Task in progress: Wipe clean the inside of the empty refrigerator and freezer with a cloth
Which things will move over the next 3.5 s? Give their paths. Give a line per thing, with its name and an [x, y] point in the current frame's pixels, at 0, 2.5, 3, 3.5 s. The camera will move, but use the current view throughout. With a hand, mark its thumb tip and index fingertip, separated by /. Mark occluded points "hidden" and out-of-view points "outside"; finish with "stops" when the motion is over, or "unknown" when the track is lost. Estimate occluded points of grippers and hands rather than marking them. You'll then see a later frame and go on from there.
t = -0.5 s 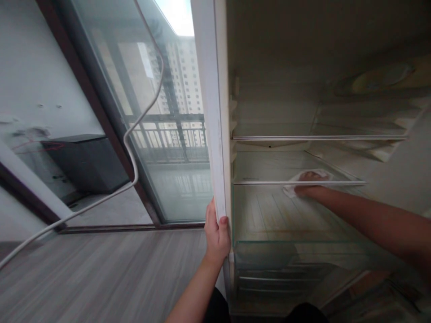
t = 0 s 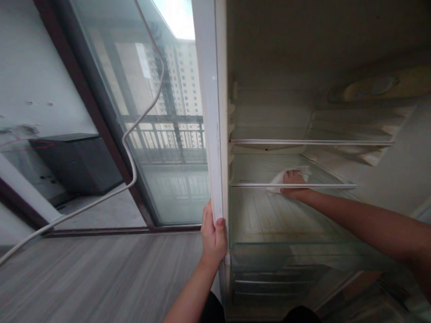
white cloth: [286, 180] hidden [237, 229] [281, 226]
left hand: [219, 221]/[217, 200] [221, 221]/[216, 199] [220, 221]/[215, 199] [224, 241]/[221, 222]

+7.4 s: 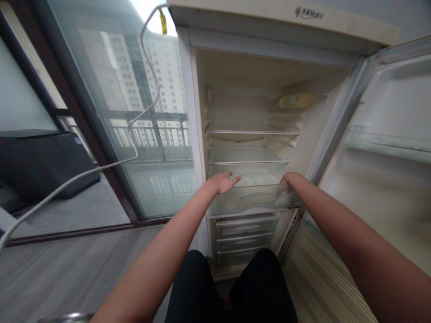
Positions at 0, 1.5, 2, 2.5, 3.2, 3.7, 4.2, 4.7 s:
white cloth: [281, 196] hidden [254, 188] [282, 180] [266, 182] [256, 189] [297, 178] [280, 188]
left hand: [241, 177]/[232, 175] [242, 173]/[231, 174] [247, 181]/[231, 180] [246, 179]/[230, 179] [266, 178]/[266, 184] [266, 188]/[265, 191] [296, 184]/[296, 182] [280, 193]/[287, 192]

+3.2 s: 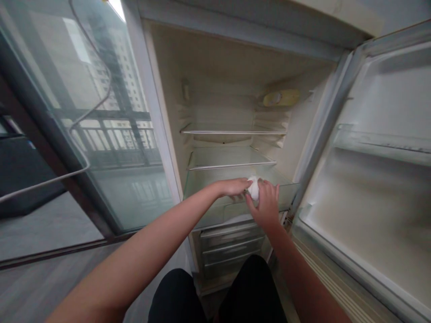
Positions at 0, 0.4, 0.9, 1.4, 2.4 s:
white cloth: [253, 188] [243, 195] [285, 181] [269, 191] [262, 171]
clear plastic crisper drawer: [237, 197] [241, 194] [242, 192] [247, 189] [248, 190]
left hand: [252, 184]/[254, 190] [253, 194]/[253, 197] [285, 189]/[285, 186] [269, 197]/[276, 196] [271, 178]/[270, 169]
right hand: [248, 195]/[255, 183] [258, 197]/[270, 182] [262, 198]/[267, 186] stops

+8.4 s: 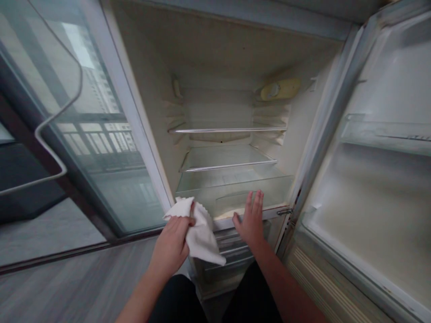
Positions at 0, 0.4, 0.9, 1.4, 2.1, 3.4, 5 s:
white cloth: [199, 231] [207, 213] [215, 184] [251, 172] [230, 180] [268, 192] hidden
clear plastic crisper drawer: [232, 188] [229, 175] [225, 173] stops
left hand: [188, 237]/[195, 229] [202, 211]/[202, 207] [209, 182]/[192, 181] [258, 176]/[256, 157] [228, 190]/[239, 187] [278, 209]/[275, 197] unknown
right hand: [238, 211]/[251, 191] [234, 196]/[243, 177] [236, 200]/[240, 186] [237, 204]/[236, 194] [238, 208]/[237, 200] [252, 316]/[245, 282] unknown

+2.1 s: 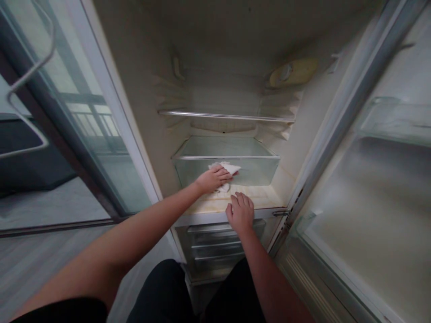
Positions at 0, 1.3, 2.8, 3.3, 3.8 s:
white cloth: [225, 174] [265, 191] hidden hidden [242, 309]
left hand: [221, 184]/[234, 182] [273, 210]/[272, 198] unknown
right hand: [229, 204]/[230, 196] [231, 314]/[230, 279] unknown

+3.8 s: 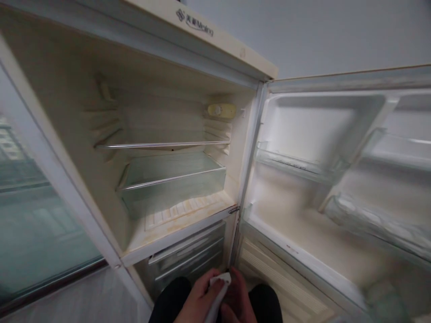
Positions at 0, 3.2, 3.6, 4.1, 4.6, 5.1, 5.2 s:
white cloth: [218, 293] hidden [276, 168] [289, 175] [291, 173] [278, 172] [277, 172]
refrigerator door with clear racks: [337, 184] [356, 199] [370, 188] [369, 194] [366, 191] [366, 194] [365, 194]
left hand: [224, 279]/[224, 288] [254, 249]/[260, 230] [253, 247]/[259, 231] [252, 244]/[259, 230] [250, 242]/[257, 228] [254, 249]/[261, 232] [255, 251]/[262, 233]

